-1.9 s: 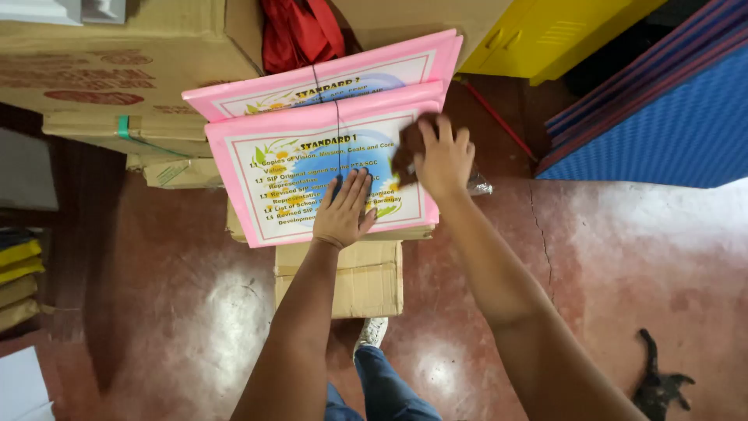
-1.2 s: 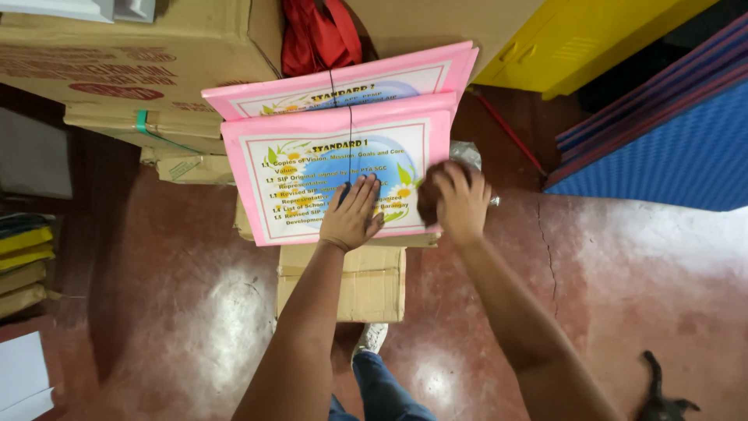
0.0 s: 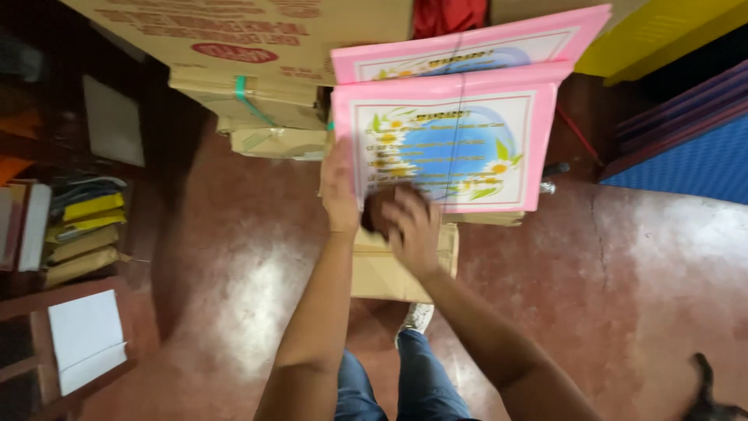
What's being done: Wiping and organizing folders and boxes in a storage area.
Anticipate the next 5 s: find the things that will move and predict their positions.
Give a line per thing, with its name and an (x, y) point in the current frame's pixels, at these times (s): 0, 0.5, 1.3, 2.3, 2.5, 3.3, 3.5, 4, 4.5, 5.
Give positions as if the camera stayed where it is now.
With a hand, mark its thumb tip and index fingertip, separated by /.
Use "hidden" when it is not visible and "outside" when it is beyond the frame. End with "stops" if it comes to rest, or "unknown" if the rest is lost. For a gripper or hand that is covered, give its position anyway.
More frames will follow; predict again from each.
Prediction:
pink expanding folder labeled Standard 1: (444, 143) (451, 145) (443, 150) (429, 137) (435, 147) (433, 169) (432, 173) (435, 190) (434, 217) (435, 207)
brown cleaning cloth: (386, 208) (358, 178) (405, 218) (537, 192) (473, 145) (465, 216) (452, 220) (454, 226) (451, 254) (476, 232)
left hand: (348, 161)/(351, 141) (296, 175)/(323, 156) (368, 205)/(335, 184) (384, 201)/(365, 170) (378, 160)/(353, 126) (421, 111)/(426, 99) (428, 146)/(428, 118) (421, 165)/(422, 135) (422, 212)/(424, 211) (432, 199)/(441, 179)
right hand: (391, 226)/(383, 209) (354, 190)/(348, 168) (396, 239)/(390, 223) (551, 199)/(572, 187) (459, 146)/(458, 132) (476, 224)/(495, 209) (465, 225)/(484, 206) (462, 226)/(494, 207) (461, 248)/(491, 230) (491, 231)/(537, 191)

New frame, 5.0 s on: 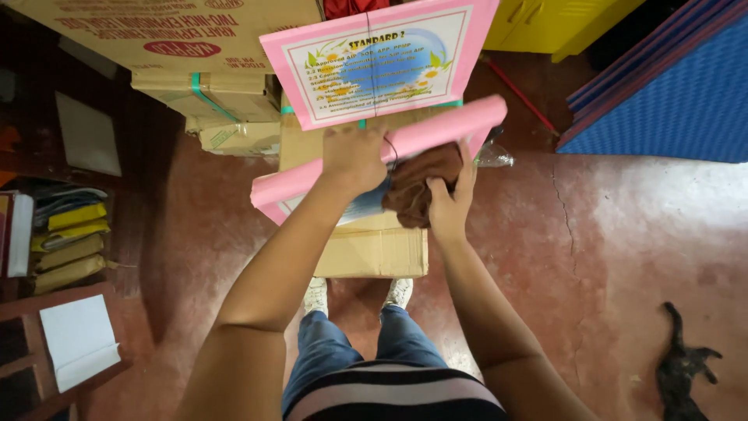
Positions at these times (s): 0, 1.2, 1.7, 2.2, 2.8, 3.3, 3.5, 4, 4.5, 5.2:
pink expanding folder labeled Standard 1: (380, 166) (471, 182) (471, 161) (463, 156) (461, 149) (461, 148) (461, 153) (456, 149) (431, 129) (389, 73)
brown cleaning cloth: (418, 185) hidden (478, 122) (483, 108) (485, 103) (482, 110) (489, 102) (497, 183) (464, 163) (470, 87)
left hand: (375, 159)/(384, 141) (498, 175)/(453, 154) (447, 162)/(431, 163) (403, 160)/(401, 147) (397, 149)/(396, 142) (410, 162)/(394, 128) (402, 156)/(404, 110) (407, 159)/(394, 120) (365, 136)/(364, 118) (350, 147)/(348, 98)
right hand: (432, 182)/(467, 140) (462, 138)/(479, 112) (418, 160)/(398, 142) (418, 144)/(400, 116) (432, 146)/(413, 93) (433, 164)/(416, 114) (441, 139)/(440, 104) (480, 169)/(492, 112) (452, 138)/(468, 105) (496, 56)/(522, 49)

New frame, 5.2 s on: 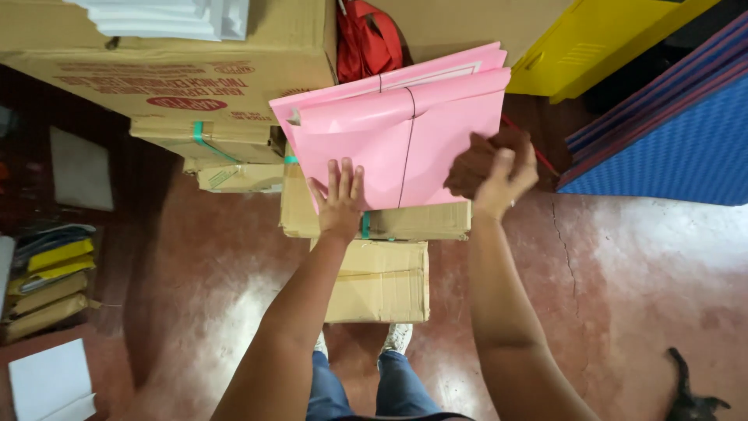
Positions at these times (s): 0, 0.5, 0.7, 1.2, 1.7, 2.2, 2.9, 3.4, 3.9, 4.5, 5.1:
brown cleaning cloth: (482, 164) (475, 154) (479, 122) (487, 142) (476, 164) (452, 196) (413, 215) (345, 220) (331, 174) (368, 184) (481, 203)
left hand: (360, 213)/(359, 168) (377, 209)/(356, 168) (377, 213)/(360, 169) (418, 219)/(408, 169) (435, 216)/(412, 169) (424, 219)/(410, 170) (352, 201)/(348, 190) (294, 194)/(310, 190) (293, 200)/(307, 189) (313, 213)/(306, 196) (373, 251)/(369, 209)
right hand: (507, 137)/(532, 131) (467, 152)/(494, 124) (461, 117)/(492, 96) (474, 137)/(491, 115) (478, 171)/(476, 153) (437, 208)/(418, 191) (410, 219)/(421, 194) (330, 231)/(322, 217) (314, 180)/(319, 169) (360, 193)/(353, 185) (479, 208)/(489, 187)

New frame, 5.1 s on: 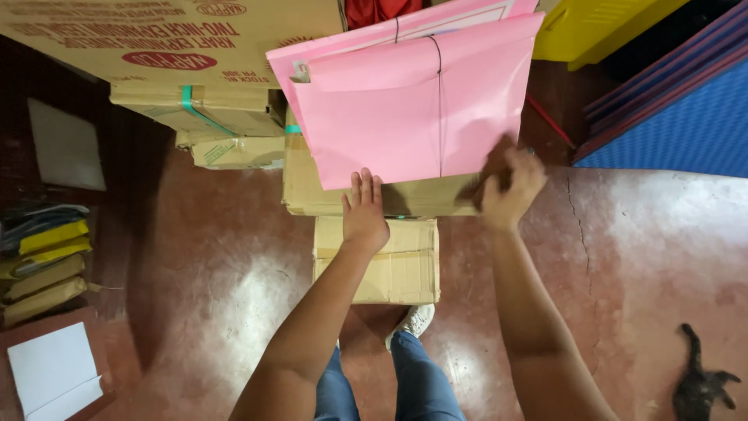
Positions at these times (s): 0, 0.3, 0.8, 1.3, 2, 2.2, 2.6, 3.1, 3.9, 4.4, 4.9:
pink expanding folder labeled Standard 1: (417, 110) (417, 109) (415, 110) (410, 114) (406, 111) (404, 110) (403, 113) (404, 115) (418, 121) (412, 120) (406, 121)
brown cleaning cloth: (498, 170) (416, 169) (473, 163) (497, 168) (472, 179) (477, 171) (454, 187) (464, 165) (472, 116) (496, 129) (536, 109)
left hand: (380, 224)/(375, 179) (372, 222)/(377, 180) (372, 228)/(377, 183) (365, 223)/(374, 185) (380, 206)/(372, 180) (374, 209)/(368, 180) (369, 213)/(366, 178) (359, 216)/(365, 178) (427, 96)/(417, 101) (414, 68)/(409, 80) (401, 111)/(398, 120)
right hand: (495, 176)/(508, 151) (399, 183)/(392, 161) (459, 174)/(473, 155) (491, 181)/(509, 162) (471, 182)/(464, 166) (480, 179)/(483, 161) (463, 192)/(449, 177) (466, 169)/(480, 121) (484, 135)/(471, 82) (499, 139)/(506, 60) (542, 110)/(563, 78)

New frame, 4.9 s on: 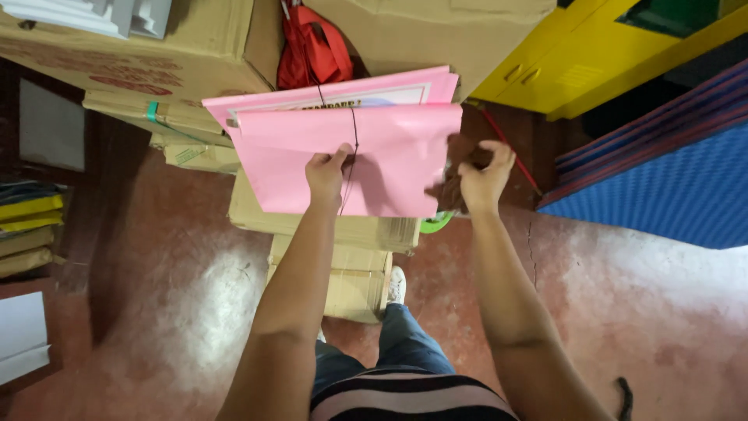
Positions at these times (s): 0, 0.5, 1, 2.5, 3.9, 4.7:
pink expanding folder labeled Standard 1: (348, 159) (343, 155) (343, 154) (345, 161) (339, 204) (333, 203)
brown cleaning cloth: (459, 170) (381, 131) (361, 149) (445, 183) (430, 230) (448, 202)
left hand: (344, 149)/(341, 157) (349, 134)/(345, 152) (337, 141)/(339, 152) (428, 147)/(422, 104) (399, 192)/(402, 175) (398, 200)/(400, 178)
right hand: (465, 171)/(483, 147) (380, 151)/(377, 127) (356, 168)/(361, 140) (458, 176)/(486, 156) (444, 211)/(458, 195) (454, 190)/(459, 167)

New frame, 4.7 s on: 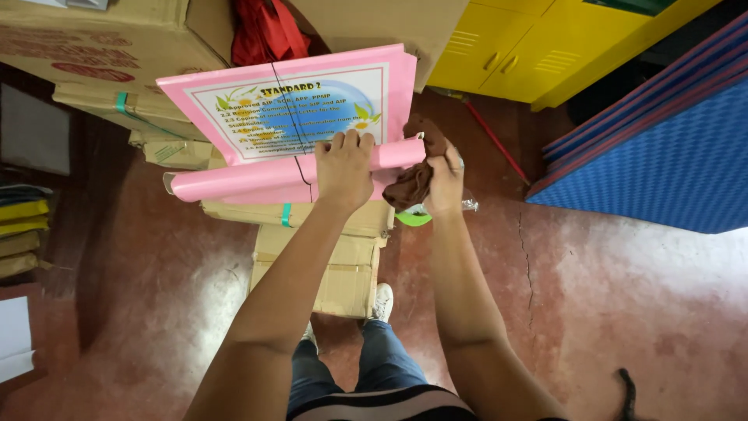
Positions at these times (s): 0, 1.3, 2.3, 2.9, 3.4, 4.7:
pink expanding folder labeled Standard 1: (298, 178) (293, 157) (272, 145) (296, 144) (235, 108) (210, 95)
brown cleaning cloth: (417, 173) (240, 132) (216, 176) (223, 168) (176, 160) (166, 98)
left hand: (366, 174)/(365, 149) (261, 153)/(230, 110) (212, 179)/(216, 166) (221, 177)/(225, 169) (165, 155)/(153, 139) (185, 140)/(152, 81)
right hand: (422, 159)/(426, 136) (265, 116)/(262, 111) (181, 157)/(198, 122) (229, 167)/(217, 123) (227, 101)/(225, 51) (149, 100)/(153, 26)

